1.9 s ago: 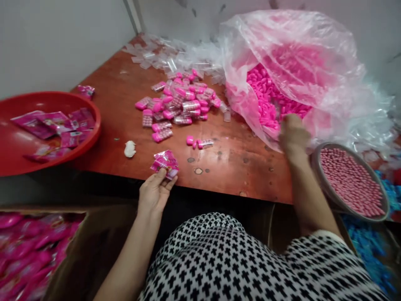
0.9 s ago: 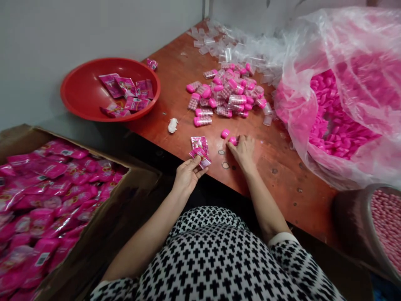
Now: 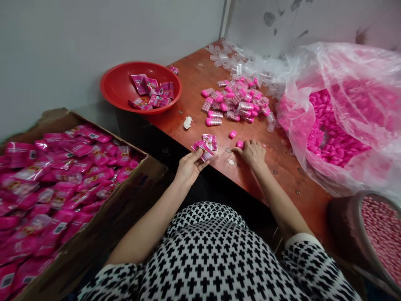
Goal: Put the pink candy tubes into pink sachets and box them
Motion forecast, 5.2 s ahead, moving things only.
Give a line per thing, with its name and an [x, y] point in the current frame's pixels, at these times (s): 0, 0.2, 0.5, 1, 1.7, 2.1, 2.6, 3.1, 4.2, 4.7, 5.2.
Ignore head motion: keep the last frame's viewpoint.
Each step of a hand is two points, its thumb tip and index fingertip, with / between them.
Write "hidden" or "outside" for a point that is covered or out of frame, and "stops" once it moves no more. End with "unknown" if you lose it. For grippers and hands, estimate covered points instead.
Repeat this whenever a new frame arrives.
pink sachet: [202, 150] [202, 151] [204, 151] [217, 151] [216, 148] [212, 149] [213, 146] [219, 144] [222, 145] [223, 147] [217, 150]
pink-capped candy tube: [242, 145] [244, 146] [247, 144] [254, 138] [247, 142] [244, 152] [225, 158] [224, 158] [228, 156] [229, 158] [225, 160]
left hand: [201, 150]/[202, 151] [200, 150]/[201, 151] [203, 150]/[204, 150] [215, 149]/[216, 150] [214, 147]/[215, 148] [212, 146]/[212, 148] [212, 145]/[212, 148] [223, 148]/[220, 150] [230, 152]/[227, 159] [229, 159]/[227, 162] [225, 156]/[221, 159]
right hand: [235, 146]/[245, 146] [238, 151]/[248, 143] [235, 155]/[234, 145] [264, 128]/[249, 131] [243, 141]/[241, 137] [242, 155]/[246, 152] [226, 164]/[225, 162] [223, 162]/[223, 162] [225, 161]/[226, 163] [227, 163]/[227, 166] [230, 165]/[228, 163]

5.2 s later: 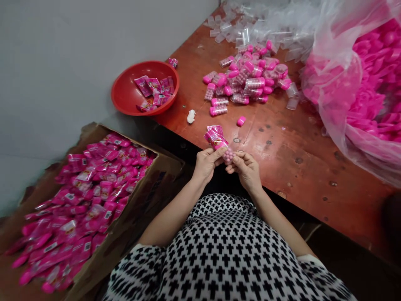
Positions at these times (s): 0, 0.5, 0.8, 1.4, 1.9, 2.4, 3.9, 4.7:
pink sachet: [217, 142] [219, 141] [215, 144] [217, 145] [195, 151] hidden hidden hidden
pink-capped candy tube: [226, 153] [226, 154] [222, 157] [222, 156] [203, 155] hidden hidden hidden
loose pink cap: [241, 121] [241, 121] [241, 121] [241, 121] [241, 121] [241, 121] [273, 120] hidden
pink sachet: hidden hidden hidden hidden hidden hidden [213, 148] [200, 140]
left hand: [226, 148]/[224, 152] [226, 150]/[225, 153] [223, 149]/[222, 154] [221, 153]/[223, 158] [196, 159]/[202, 160] [215, 137]/[213, 128] [213, 144]/[211, 147] [199, 140]/[201, 143]
right hand: [234, 158]/[233, 155] [230, 159]/[233, 157] [228, 164]/[231, 162] [226, 164]/[231, 163] [215, 163]/[222, 158] [226, 154]/[229, 156] [271, 118]/[271, 113] [218, 109]/[215, 107]

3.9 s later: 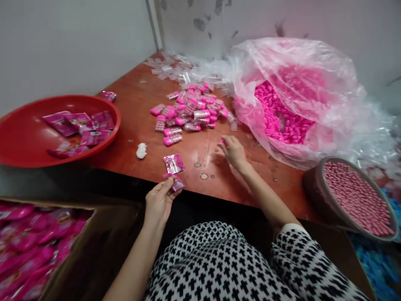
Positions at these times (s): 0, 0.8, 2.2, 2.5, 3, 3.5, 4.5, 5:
pink sachet: [175, 182] [159, 178] [176, 164] [178, 162] [179, 163] [192, 180] [179, 165] [183, 172]
pink-capped candy tube: [173, 140] [169, 139] [188, 177] [188, 178] [189, 179] [191, 191] [187, 179] [189, 179]
left hand: [174, 179]/[173, 181] [157, 178]/[160, 180] [183, 169]/[185, 172] [186, 168]/[187, 174] [187, 171]/[189, 176] [197, 183]/[193, 189] [186, 171]/[185, 175] [191, 181]/[192, 183]
right hand: [222, 142]/[221, 137] [174, 140]/[170, 139] [191, 177]/[188, 178] [192, 177]/[189, 176] [191, 178]/[191, 174] [181, 163]/[190, 168] [189, 185]/[190, 181] [192, 184]/[195, 181]

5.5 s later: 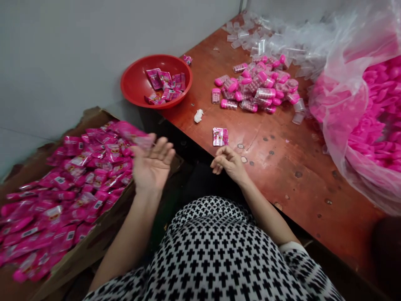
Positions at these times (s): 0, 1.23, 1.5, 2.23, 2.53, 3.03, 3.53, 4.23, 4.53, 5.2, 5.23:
pink sachet: hidden [221, 145] [216, 146] [198, 138] [207, 138] [222, 134] [225, 134] [228, 136] [227, 136] [230, 139] [230, 139]
pink-capped candy tube: [229, 105] [229, 105] [229, 105] [227, 122] [221, 149] [229, 150] [229, 149] [231, 149] [229, 151] [229, 154] [229, 154]
left hand: [149, 145]/[164, 141] [223, 143]/[225, 144] [219, 145]/[217, 149] [199, 135]/[200, 137] [208, 135]/[207, 138] [227, 139]/[225, 140] [231, 143]/[229, 148] [231, 144]/[231, 150] [228, 148]/[229, 153] [224, 149]/[226, 151] [224, 149]/[226, 151]
right hand: [214, 157]/[218, 156] [226, 144]/[230, 138] [229, 120]/[227, 123] [225, 126]/[230, 125] [223, 155]/[227, 152] [228, 156]/[232, 154] [230, 153]/[232, 152] [230, 153]/[234, 152] [231, 153]/[232, 154] [231, 156]/[232, 157] [231, 156]/[232, 157]

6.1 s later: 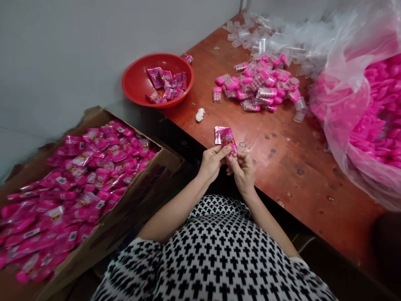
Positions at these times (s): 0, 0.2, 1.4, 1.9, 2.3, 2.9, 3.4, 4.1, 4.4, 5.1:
pink sachet: [228, 140] [228, 141] [230, 150] [226, 148] [231, 142] [232, 145] [232, 144] [229, 146] [224, 144] [226, 149]
pink-capped candy tube: [231, 152] [230, 154] [233, 161] [229, 159] [231, 157] [231, 159] [231, 157] [230, 158] [226, 156] [228, 159]
left hand: [232, 147]/[232, 152] [232, 152]/[231, 159] [234, 156]/[232, 163] [234, 154]/[230, 159] [229, 152]/[232, 156] [225, 153]/[227, 155] [226, 155]/[228, 153] [223, 157]/[225, 160] unknown
right hand: [230, 158]/[234, 156] [232, 156]/[231, 160] [233, 163]/[237, 164] [229, 165]/[234, 165] [236, 158]/[236, 156] stops

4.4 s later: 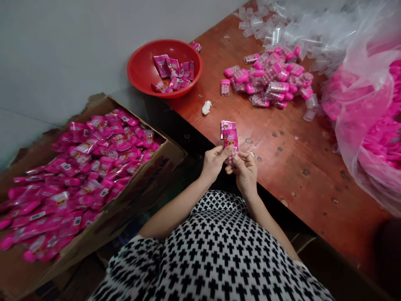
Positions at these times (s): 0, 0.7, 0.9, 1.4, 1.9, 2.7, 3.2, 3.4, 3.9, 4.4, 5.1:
pink sachet: [231, 139] [233, 145] [234, 141] [142, 119] hidden hidden hidden hidden hidden hidden hidden
pink-capped candy tube: [232, 151] [234, 155] [237, 153] [155, 128] hidden hidden hidden hidden hidden hidden hidden
pink sachet: hidden hidden hidden hidden hidden [236, 142] [224, 139] [227, 138] [224, 136] [224, 133] [232, 129]
pink-capped candy tube: hidden hidden hidden hidden hidden hidden [262, 114] [263, 126] [260, 125] [237, 144] [238, 147]
right hand: [236, 156]/[238, 154] [240, 157]/[241, 154] [240, 159]/[242, 154] [237, 151]/[238, 148] [244, 145]/[243, 146] [242, 122]/[242, 122] [254, 126]/[250, 126] [271, 126]/[268, 125] [256, 128]/[261, 131] [238, 152]/[240, 151] [238, 151]/[241, 150]

